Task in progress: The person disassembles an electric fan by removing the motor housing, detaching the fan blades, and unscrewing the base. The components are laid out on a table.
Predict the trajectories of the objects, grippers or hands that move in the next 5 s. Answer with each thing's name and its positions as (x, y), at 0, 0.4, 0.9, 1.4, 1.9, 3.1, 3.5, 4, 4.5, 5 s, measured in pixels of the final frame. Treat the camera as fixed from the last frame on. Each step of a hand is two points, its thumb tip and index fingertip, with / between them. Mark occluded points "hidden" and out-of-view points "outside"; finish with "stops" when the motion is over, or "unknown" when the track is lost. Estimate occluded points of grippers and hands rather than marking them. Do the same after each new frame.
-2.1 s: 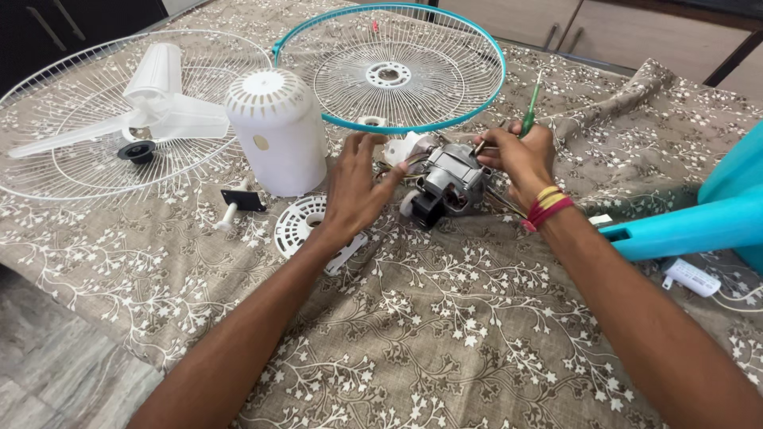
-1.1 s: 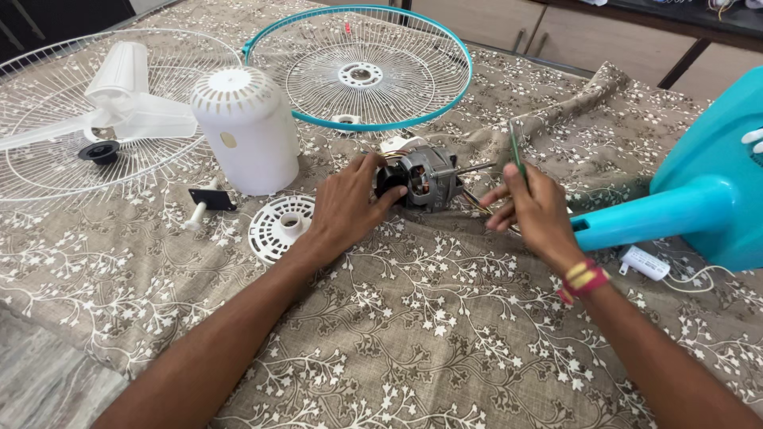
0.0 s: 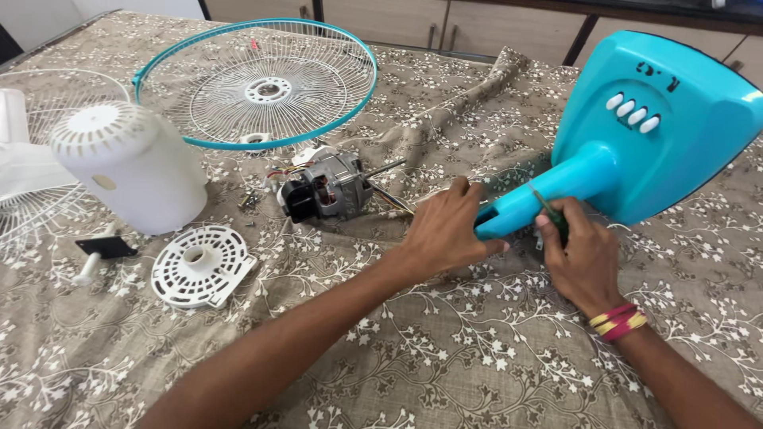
green screwdriver: (552, 216) (506, 265) (483, 281) stops
turquoise fan base with neck: (632, 141) (640, 142) (628, 151) (636, 181) (599, 170) (602, 166) (602, 166) (602, 166) (594, 166) (589, 170)
white wing knob bolt: hidden hidden hidden hidden (438, 176) (438, 173) (438, 181) (449, 184) (432, 192) (436, 191)
left hand: (498, 254)/(472, 204) (468, 219)/(475, 179) (443, 204)/(460, 163) (449, 201)/(476, 146) (440, 187)/(452, 162) (445, 189)/(438, 156) (440, 194)/(446, 178) (444, 195)/(439, 179) (438, 173)/(439, 171) (433, 172)/(430, 167)
right hand: (539, 216)/(547, 210) (497, 281)/(500, 262) (512, 236)/(514, 227) (537, 184)/(516, 151) (517, 184)/(484, 157) (510, 193)/(483, 156) (509, 193)/(483, 155) (483, 201)/(465, 161) (477, 209)/(457, 164) (435, 204)/(445, 184)

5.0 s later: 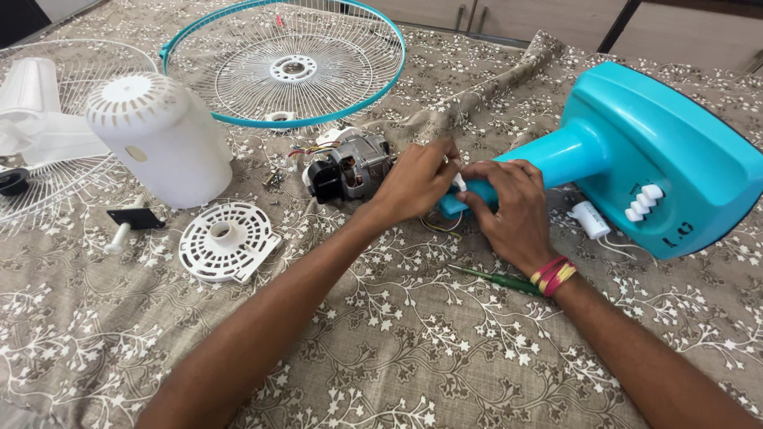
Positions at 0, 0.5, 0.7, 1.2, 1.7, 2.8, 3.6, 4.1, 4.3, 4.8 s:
left hand: (456, 160)/(453, 156) (439, 196)/(440, 180) (454, 190)/(448, 175) (461, 184)/(441, 183) (450, 168)/(442, 167) (457, 188)/(451, 167) (459, 179)/(444, 179) (469, 184)/(460, 156) (465, 178)/(459, 162) (444, 184)/(453, 177)
right hand: (457, 193)/(468, 173) (468, 179)/(472, 167) (468, 181)/(470, 175) (468, 184)/(471, 164) (456, 197)/(464, 176) (463, 193)/(465, 171) (461, 193)/(469, 170) (466, 184)/(475, 173) (470, 190)/(477, 168) (443, 219)/(472, 172)

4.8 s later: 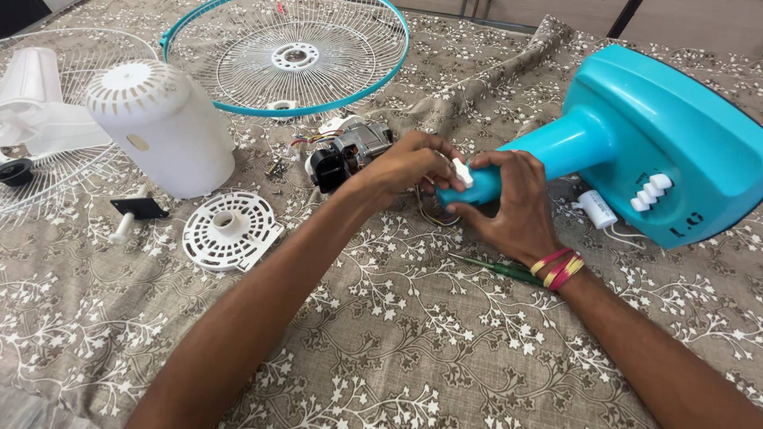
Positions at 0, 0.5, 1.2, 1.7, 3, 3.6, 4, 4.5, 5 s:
turquoise fan base with neck: (638, 144) (635, 142) (658, 141) (599, 179) (587, 166) (595, 168) stops
white wing knob bolt: (461, 173) (470, 162) (564, 78) (540, 49) (563, 55) (563, 57) (553, 55) (558, 57) (563, 57)
left hand: (449, 174)/(458, 167) (456, 167)/(462, 164) (549, 181)/(504, 91) (522, 128)/(492, 81) (535, 136)/(501, 86) (535, 136)/(499, 85) (526, 133)/(490, 84) (526, 139)/(491, 88) (534, 132)/(494, 87)
right hand: (449, 209)/(479, 162) (478, 167)/(484, 157) (575, 78)/(566, 81) (553, 52)/(539, 31) (573, 68)/(570, 57) (597, 34)/(571, 18) (581, 59)/(567, 31) (603, 16)/(560, 43) (598, 55)/(591, 17)

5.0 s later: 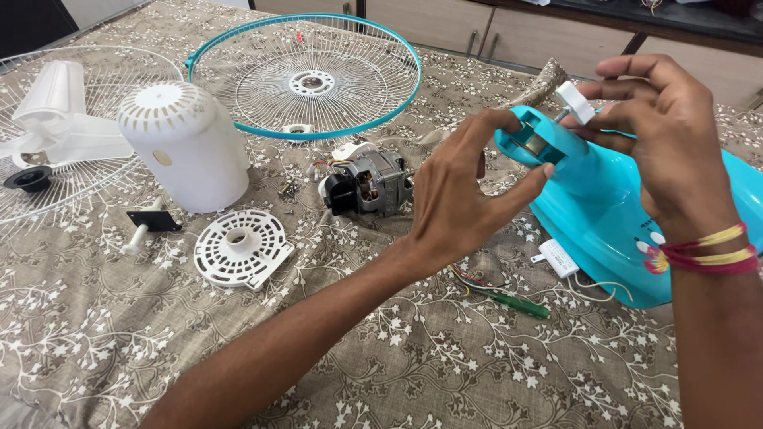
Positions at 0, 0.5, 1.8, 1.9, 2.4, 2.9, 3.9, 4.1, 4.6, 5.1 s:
white wing knob bolt: (575, 104) (572, 102) (578, 104) (578, 104) (609, 116) (576, 95) (573, 103) (571, 103) (583, 107) (574, 106)
left hand: (549, 171)/(513, 128) (544, 172)/(513, 124) (547, 174)/(515, 128) (548, 173)/(518, 126) (561, 183)/(535, 132) (555, 177)/(524, 130) (546, 175)/(514, 126) (548, 175)/(516, 126) (559, 182)/(526, 131) (555, 188)/(518, 145)
right hand: (607, 104)/(601, 71) (640, 56)/(618, 100) (615, 79)/(587, 83) (605, 73)/(580, 87) (618, 116)/(599, 67) (574, 104)/(590, 70) (705, 73)/(631, 47) (655, 80)/(620, 45) (609, 102)/(625, 47) (566, 116)/(600, 49)

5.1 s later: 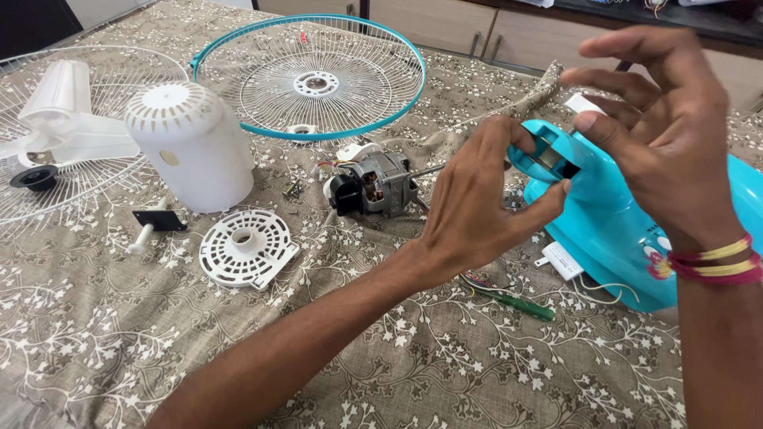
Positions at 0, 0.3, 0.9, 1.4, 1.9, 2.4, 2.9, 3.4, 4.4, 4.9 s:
turquoise fan base with neck: (616, 217) (619, 212) (624, 211) (620, 210) (623, 214) (626, 208) (632, 202) (624, 205) (624, 204) (626, 212)
white wing knob bolt: (583, 107) (569, 111) (575, 106) (567, 110) (580, 106) (611, 94) (426, 234) (370, 242) stops
left hand: (562, 189)/(525, 146) (544, 179)/(510, 148) (556, 184)/(533, 114) (541, 181)/(520, 113) (567, 186)/(525, 142) (527, 179)/(496, 134) (468, 179)/(457, 138) (461, 181)/(451, 141) (475, 170)/(464, 129) (472, 166)/(466, 128)
right hand: (575, 117)/(611, 51) (565, 122)/(564, 86) (580, 112)/(568, 90) (604, 113)/(587, 98) (580, 121)/(592, 86) (599, 111)/(615, 74) (431, 252)/(425, 227) (406, 240)/(391, 219) (661, 138)/(628, 140) (657, 157)/(623, 150)

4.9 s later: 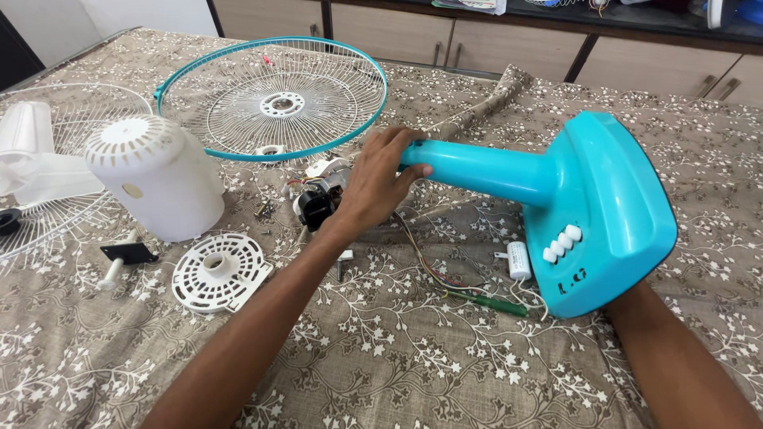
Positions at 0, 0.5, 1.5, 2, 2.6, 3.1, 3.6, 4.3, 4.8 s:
green screwdriver: (494, 303) (494, 303) (494, 303) (494, 303) (494, 303) (494, 303) (494, 303) (478, 295) (568, 198)
turquoise fan base with neck: (579, 205) (606, 179) (624, 151) (597, 160) (577, 162) (545, 183) (537, 180) (534, 179) (531, 179)
white cylindrical capacitor: (519, 261) (519, 261) (449, 152) (388, 123) (389, 136) (390, 149) stops
left hand: (430, 174)/(421, 138) (469, 213)/(471, 169) (441, 158)/(443, 148) (392, 138)/(380, 118) (440, 119)/(436, 107) (470, 144)/(496, 128) (472, 178)/(462, 132) (470, 172)/(457, 127) (477, 173)/(460, 143)
right hand: (604, 150)/(574, 146) (631, 157)/(592, 147) (694, 172)/(658, 139) (680, 173)/(645, 147) (669, 182)/(633, 169) (662, 172)/(623, 181) (631, 183)/(612, 187) (479, 312)/(479, 285) (543, 201)/(546, 187)

